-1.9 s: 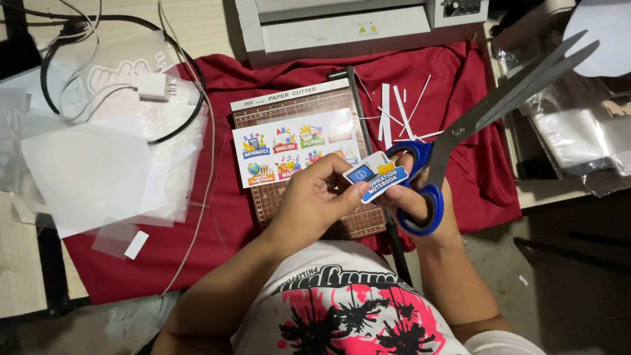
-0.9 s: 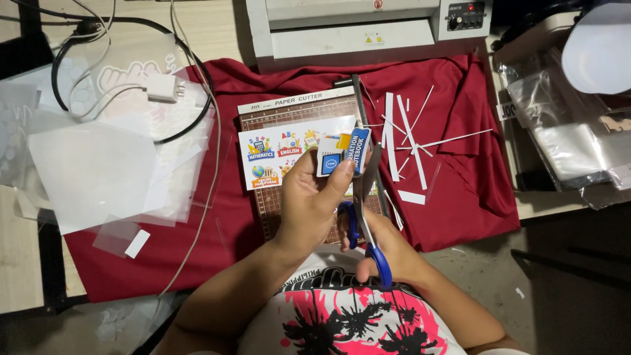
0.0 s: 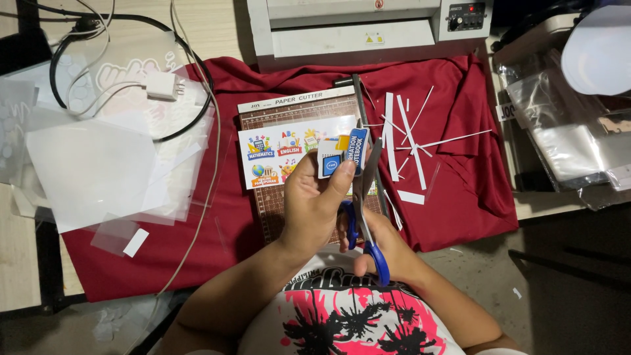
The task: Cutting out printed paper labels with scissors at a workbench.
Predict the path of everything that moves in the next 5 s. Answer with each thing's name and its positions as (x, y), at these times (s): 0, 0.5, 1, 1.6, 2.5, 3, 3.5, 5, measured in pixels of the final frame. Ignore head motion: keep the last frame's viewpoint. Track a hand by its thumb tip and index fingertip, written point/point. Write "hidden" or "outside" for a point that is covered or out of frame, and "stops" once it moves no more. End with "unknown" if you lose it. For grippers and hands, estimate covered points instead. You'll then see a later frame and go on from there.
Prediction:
blue-handled scissors: (359, 203) (356, 202) (355, 199) (355, 197) (356, 195) (387, 140) (372, 99) (380, 166)
blue Information Notebook label: (344, 155) (342, 155) (342, 156) (342, 162) (340, 165) (324, 188) (337, 116) (343, 103)
purple EPP/TLE label: (321, 204) (321, 204) (321, 204) (321, 204) (321, 204) (321, 204) (321, 204) (331, 194)
left hand: (349, 165)/(355, 150) (348, 165)/(356, 152) (347, 169)/(350, 160) (349, 173)/(351, 169) (348, 175)/(350, 173) (325, 194)/(325, 182) (246, 301)/(247, 313) (321, 197)/(331, 185)
right hand: (365, 272)/(336, 222) (364, 271)/(336, 224) (358, 263)/(341, 235) (358, 261)/(336, 230) (354, 254)/(333, 225) (351, 187)/(357, 171) (348, 119)/(358, 117) (361, 190)/(366, 190)

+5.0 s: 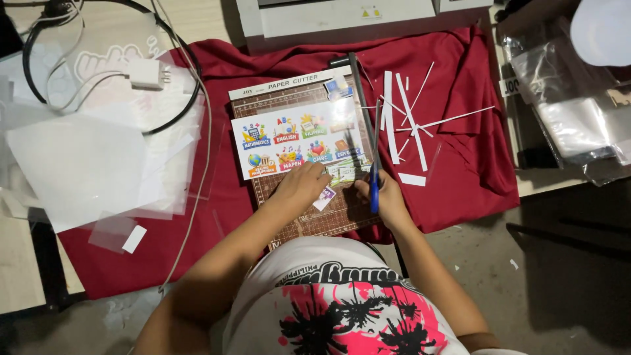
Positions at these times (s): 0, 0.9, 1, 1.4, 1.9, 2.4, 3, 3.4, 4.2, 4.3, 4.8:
blue-handled scissors: (376, 158) (362, 102) (361, 105) (385, 117) (342, 207) (340, 207) (339, 205) (342, 202) stops
purple EPP/TLE label: (322, 197) (320, 162) (320, 166) (329, 157) (308, 154) (311, 157) (310, 157) (311, 156) (311, 159) (312, 159) (324, 167)
left hand: (315, 191)/(325, 178) (303, 170)/(302, 156) (306, 165)/(305, 153) (319, 170)/(315, 170) (297, 172)/(300, 163) (300, 179)/(302, 170) (300, 176)/(303, 168) (300, 175)/(303, 167) (301, 179)/(302, 175) (302, 179)/(303, 176) (315, 184)/(315, 187)
right hand: (356, 183)/(362, 182) (335, 159)/(344, 147) (332, 165)/(341, 148) (342, 166)/(351, 151) (357, 291)/(321, 213) (355, 288)/(317, 217) (351, 286)/(318, 215) (353, 278)/(332, 228) (337, 265)/(337, 236) (334, 264)/(335, 234) (348, 267)/(332, 229)

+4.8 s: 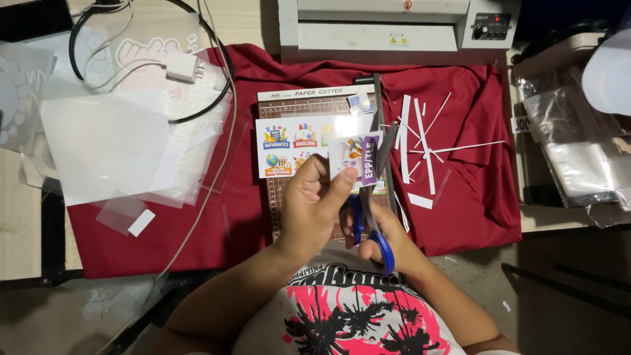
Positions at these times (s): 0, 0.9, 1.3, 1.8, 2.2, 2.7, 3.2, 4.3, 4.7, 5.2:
purple EPP/TLE label: (354, 162) (360, 165) (348, 166) (336, 157) (340, 160) (340, 159) (343, 160) (343, 156) (347, 160) (347, 161)
left hand: (348, 173)/(346, 177) (356, 178)/(350, 187) (344, 174)/(340, 177) (335, 169)/(331, 160) (340, 172)/(336, 169) (339, 171)/(337, 166) (342, 174)/(338, 173) (338, 165)/(339, 152) (344, 171)/(345, 157) (344, 172)/(346, 162)
right hand: (369, 256)/(350, 225) (364, 249)/(346, 221) (348, 233)/(343, 227) (371, 254)/(338, 212) (376, 251)/(340, 196) (375, 253)/(340, 196) (375, 254)/(343, 201) (377, 256)/(368, 220) (389, 261)/(353, 221) (379, 255)/(351, 216)

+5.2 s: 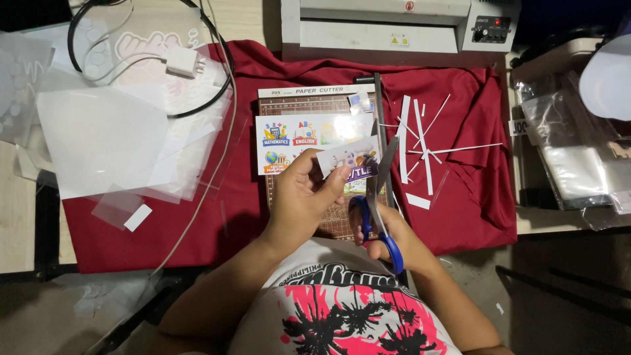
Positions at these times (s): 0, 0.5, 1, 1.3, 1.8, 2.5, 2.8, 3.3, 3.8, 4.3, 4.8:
blue-handled scissors: (374, 193) (379, 189) (380, 194) (377, 194) (379, 193) (382, 194) (384, 191) (381, 198) (384, 196) (386, 194) (387, 191)
purple EPP/TLE label: (349, 161) (351, 162) (356, 164) (356, 164) (358, 164) (360, 170) (355, 169) (361, 173) stops
left hand: (346, 172)/(348, 161) (345, 171)/(347, 158) (352, 174)/(356, 157) (350, 173)/(354, 158) (348, 172)/(354, 163) (350, 178)/(355, 168) (346, 172)/(349, 174) (351, 174)/(348, 182) (351, 176)/(343, 187) (348, 168)/(345, 172) (348, 165)/(344, 167)
right hand: (380, 255)/(351, 216) (372, 252)/(365, 217) (387, 262)/(353, 212) (381, 255)/(345, 204) (378, 253)/(362, 218) (382, 254)/(365, 219) (377, 252)/(373, 220) (386, 258)/(361, 225) (391, 256)/(367, 218) (390, 257)/(370, 219) (398, 258)/(376, 217)

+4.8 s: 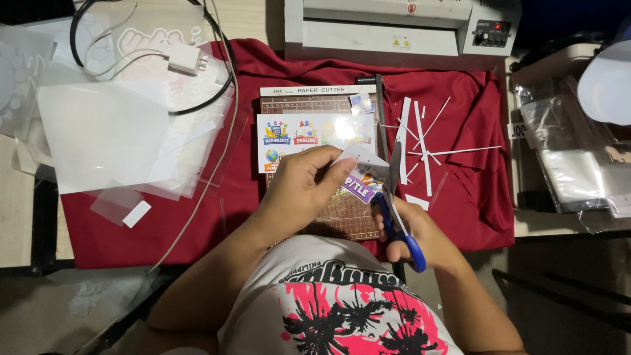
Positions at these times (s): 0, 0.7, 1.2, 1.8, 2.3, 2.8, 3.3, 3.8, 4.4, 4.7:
blue-handled scissors: (388, 192) (382, 189) (375, 196) (376, 195) (377, 193) (379, 191) (382, 190) stops
purple EPP/TLE label: (360, 174) (350, 160) (352, 152) (352, 155) (353, 155) (353, 155) (353, 155) (359, 157) (358, 162) (357, 164)
left hand: (352, 164)/(347, 167) (352, 152)/(351, 151) (358, 171)/(360, 171) (358, 175)/(361, 177) (360, 177)/(363, 179) (361, 177)/(362, 186) (361, 176)/(365, 175) (362, 179)/(368, 167) (358, 183)/(362, 175) (361, 185)/(364, 180)
right hand: (398, 258)/(376, 218) (390, 258)/(379, 222) (390, 260)/(354, 218) (382, 264)/(351, 201) (382, 263)/(354, 196) (383, 257)/(353, 199) (384, 256)/(361, 205) (395, 256)/(377, 209) (391, 254)/(380, 201) (389, 255)/(377, 213)

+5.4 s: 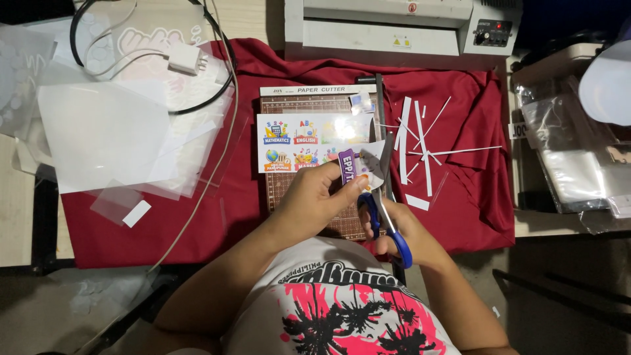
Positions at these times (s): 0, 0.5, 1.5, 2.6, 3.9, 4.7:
purple EPP/TLE label: (361, 167) (366, 171) (360, 176) (351, 174) (354, 182) (360, 187)
left hand: (363, 184)/(366, 185) (362, 177)/(351, 195) (355, 179)/(333, 191) (344, 171)/(329, 180) (350, 177)/(332, 184) (355, 182)/(339, 187)
right hand: (386, 251)/(364, 219) (383, 254)/(355, 211) (386, 254)/(374, 213) (396, 254)/(381, 214) (396, 256)/(367, 223) (384, 256)/(357, 229)

